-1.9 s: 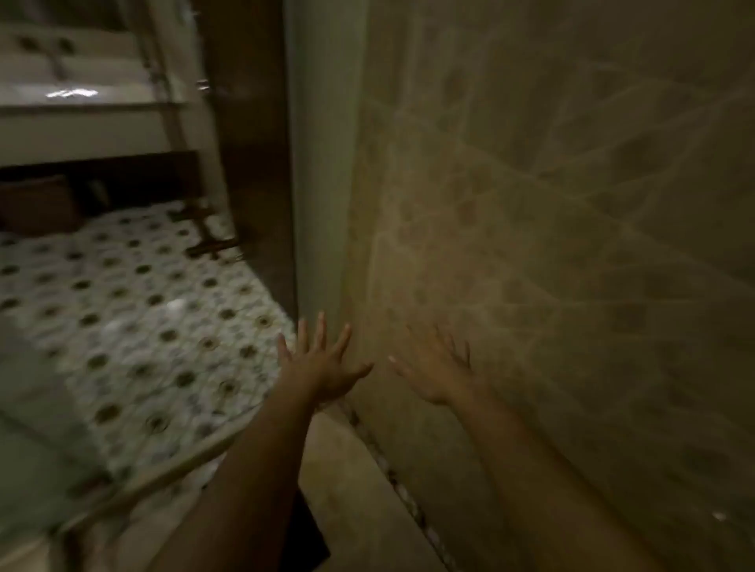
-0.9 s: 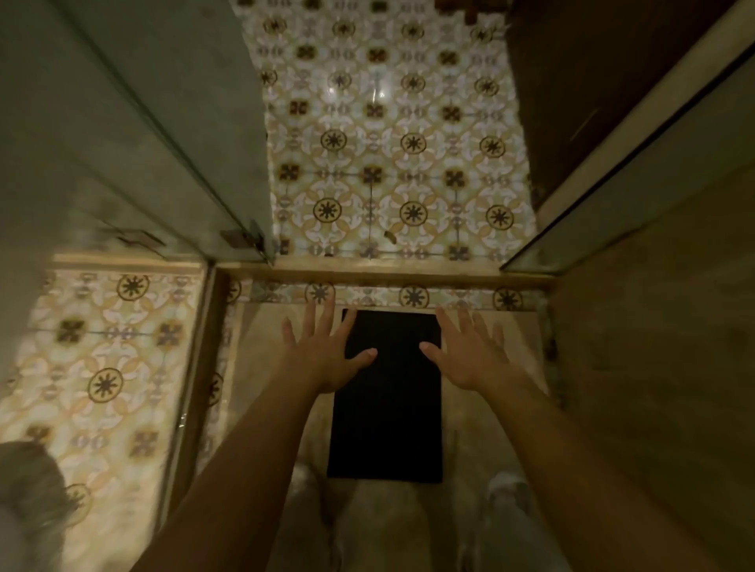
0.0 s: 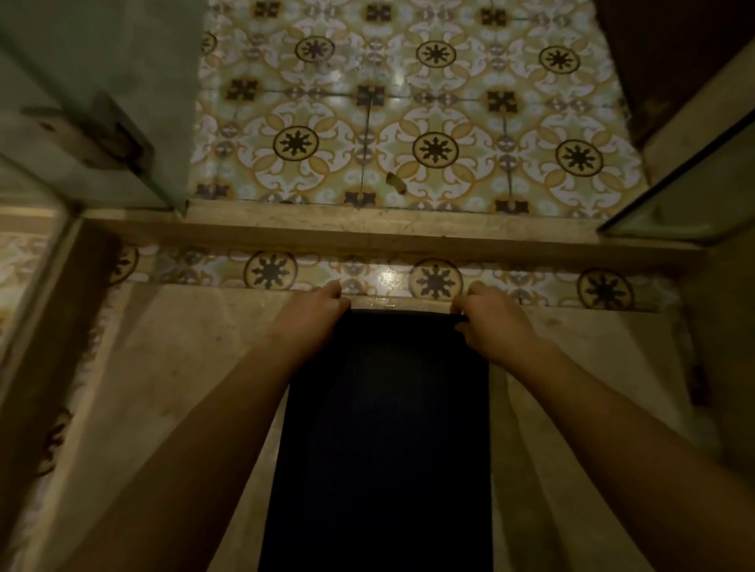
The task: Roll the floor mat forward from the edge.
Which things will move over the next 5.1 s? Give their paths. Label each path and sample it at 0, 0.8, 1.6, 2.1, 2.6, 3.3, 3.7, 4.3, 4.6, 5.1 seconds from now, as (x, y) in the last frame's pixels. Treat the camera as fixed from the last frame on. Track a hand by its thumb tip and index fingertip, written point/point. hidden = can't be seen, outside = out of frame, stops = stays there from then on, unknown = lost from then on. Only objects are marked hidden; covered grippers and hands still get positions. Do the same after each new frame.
black floor mat: (387, 443) (381, 441) (382, 438) (384, 428) (386, 433) (385, 445) (383, 448) (383, 454) stops
left hand: (336, 321)/(342, 310) (344, 319)/(335, 319) (335, 326)/(339, 312) (338, 315)/(343, 301) (333, 334)/(340, 319) (331, 345)/(340, 328) (330, 348)/(334, 347) (332, 347)/(339, 339) (331, 346)/(345, 330) (329, 349)/(336, 340)
right hand: (458, 324)/(454, 307) (437, 330)/(454, 327) (442, 334)/(446, 324) (447, 325)/(445, 307) (456, 343)/(448, 326) (466, 370)/(456, 354) (457, 358)/(453, 348) (449, 367)/(446, 341) (446, 365)/(446, 348) (449, 359)/(440, 340)

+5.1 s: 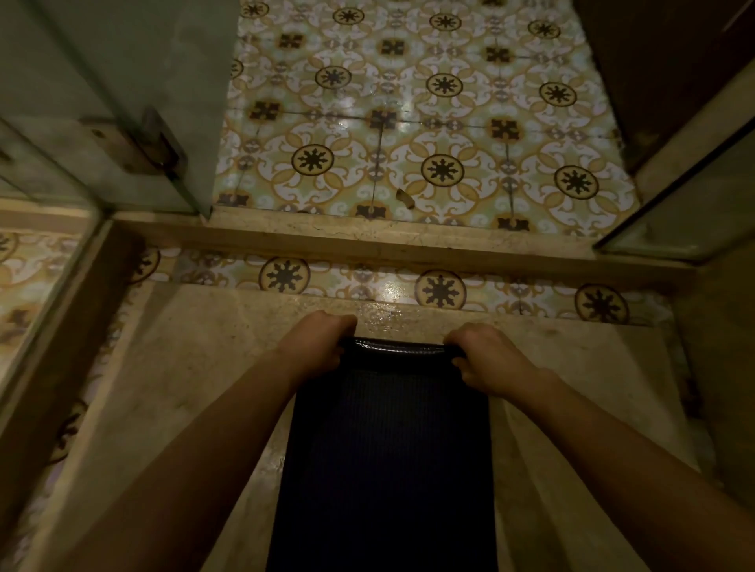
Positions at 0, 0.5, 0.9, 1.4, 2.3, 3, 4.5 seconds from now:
black floor mat: (387, 456) (388, 461) (387, 466) (396, 439) (400, 429) (399, 432) (398, 448)
left hand: (339, 348)/(346, 340) (341, 357)/(351, 341) (341, 365)/(349, 348) (352, 333)/(359, 314) (355, 341)/(358, 329) (355, 341)/(360, 331) (344, 374)/(357, 348)
right hand: (454, 361)/(445, 343) (454, 374)/(448, 351) (454, 382)/(449, 359) (463, 347)/(458, 333) (472, 352)/(458, 326) (462, 345)/(452, 322) (468, 384)/(459, 361)

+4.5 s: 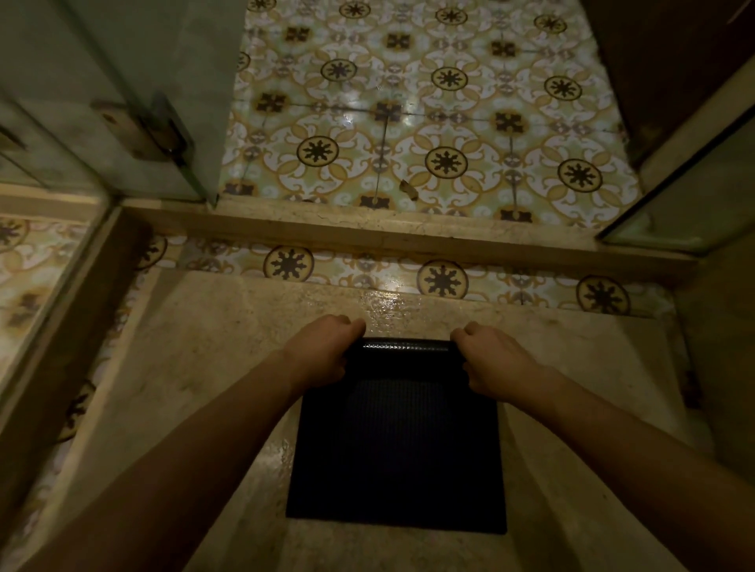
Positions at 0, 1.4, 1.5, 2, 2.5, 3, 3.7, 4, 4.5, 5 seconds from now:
black floor mat: (399, 430) (399, 445) (399, 446) (399, 450) (397, 456) (399, 463) (412, 368) (413, 366) (412, 373) (413, 375)
left hand: (347, 358)/(359, 332) (351, 385)/(358, 362) (352, 390)/(362, 366) (347, 402)/(356, 374) (340, 419)/(357, 385) (341, 431)/(355, 396) (354, 346)/(363, 318) (356, 345)/(364, 318) (356, 354)/(363, 339) (375, 345)/(361, 330)
right hand: (469, 369)/(460, 347) (458, 404)/(451, 368) (456, 410)/(446, 372) (454, 416)/(447, 378) (459, 431)/(447, 389) (462, 438)/(450, 399) (472, 353)/(463, 322) (472, 353)/(461, 322) (477, 363)/(460, 334) (474, 364)/(461, 342)

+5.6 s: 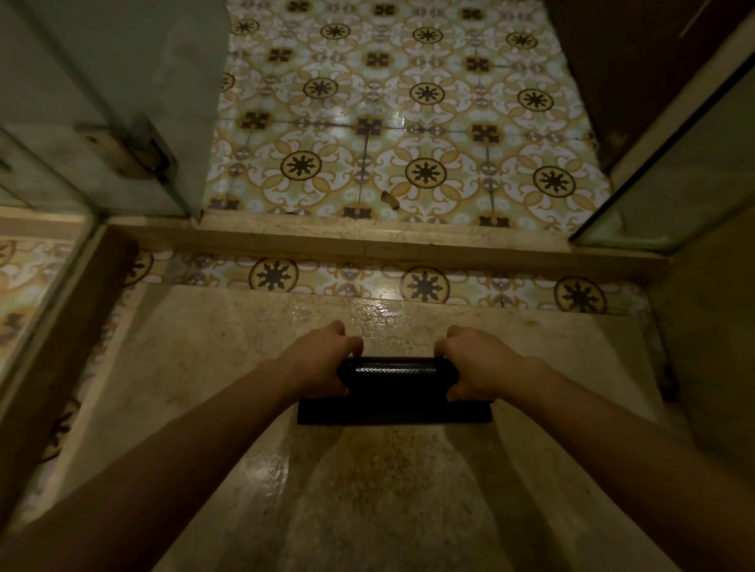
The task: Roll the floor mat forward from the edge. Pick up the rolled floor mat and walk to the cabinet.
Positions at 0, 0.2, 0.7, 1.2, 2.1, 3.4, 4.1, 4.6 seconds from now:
black floor mat: (396, 388) (394, 392) (396, 407) (394, 438) hidden hidden outside outside
left hand: (348, 389)/(361, 352) (342, 387)/(357, 363) (347, 427)/(350, 383) (363, 462)/(348, 417) unknown
right hand: (446, 394)/(437, 356) (444, 404)/(436, 358) (462, 429)/(446, 393) (461, 472)/(447, 426) unknown

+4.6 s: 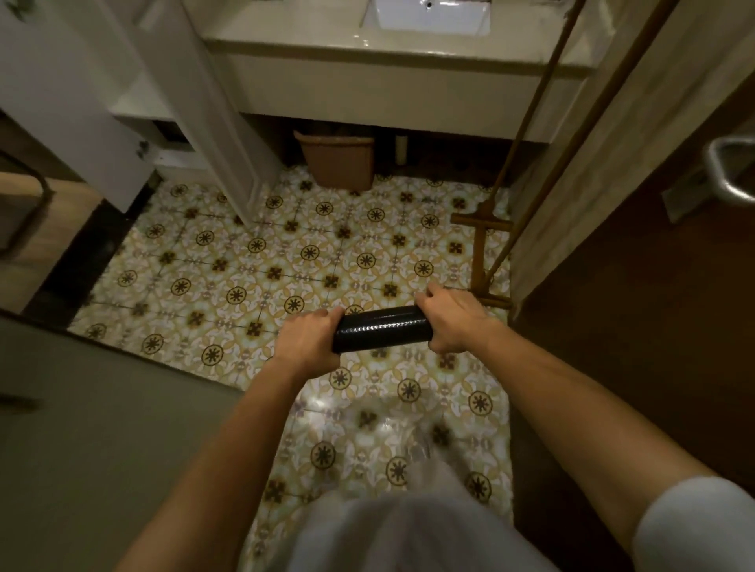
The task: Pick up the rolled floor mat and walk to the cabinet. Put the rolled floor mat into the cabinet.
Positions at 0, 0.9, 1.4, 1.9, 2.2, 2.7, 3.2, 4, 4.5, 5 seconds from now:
black floor mat: (382, 329) (219, 196) (146, 152) (83, 116) (57, 107) (13, 63) (35, 5) (105, 2) (166, 38) (176, 57)
left hand: (338, 351)/(340, 322) (192, 223)/(183, 205) (125, 179)/(115, 165) (65, 138)/(52, 128) (36, 124)/(27, 114) outside (4, 6)/(17, 5) outside/(82, 10) (145, 31)/(150, 41) (154, 43)/(157, 66)
right hand: (431, 341)/(421, 306) (258, 188)/(245, 173) (180, 142)/(168, 131) (117, 108)/(103, 101) (90, 100)/(78, 96) (45, 64)/(40, 56) (64, 8)/(72, 12) outside/(138, 7) (180, 32)/(190, 43) (190, 50)/(204, 55)

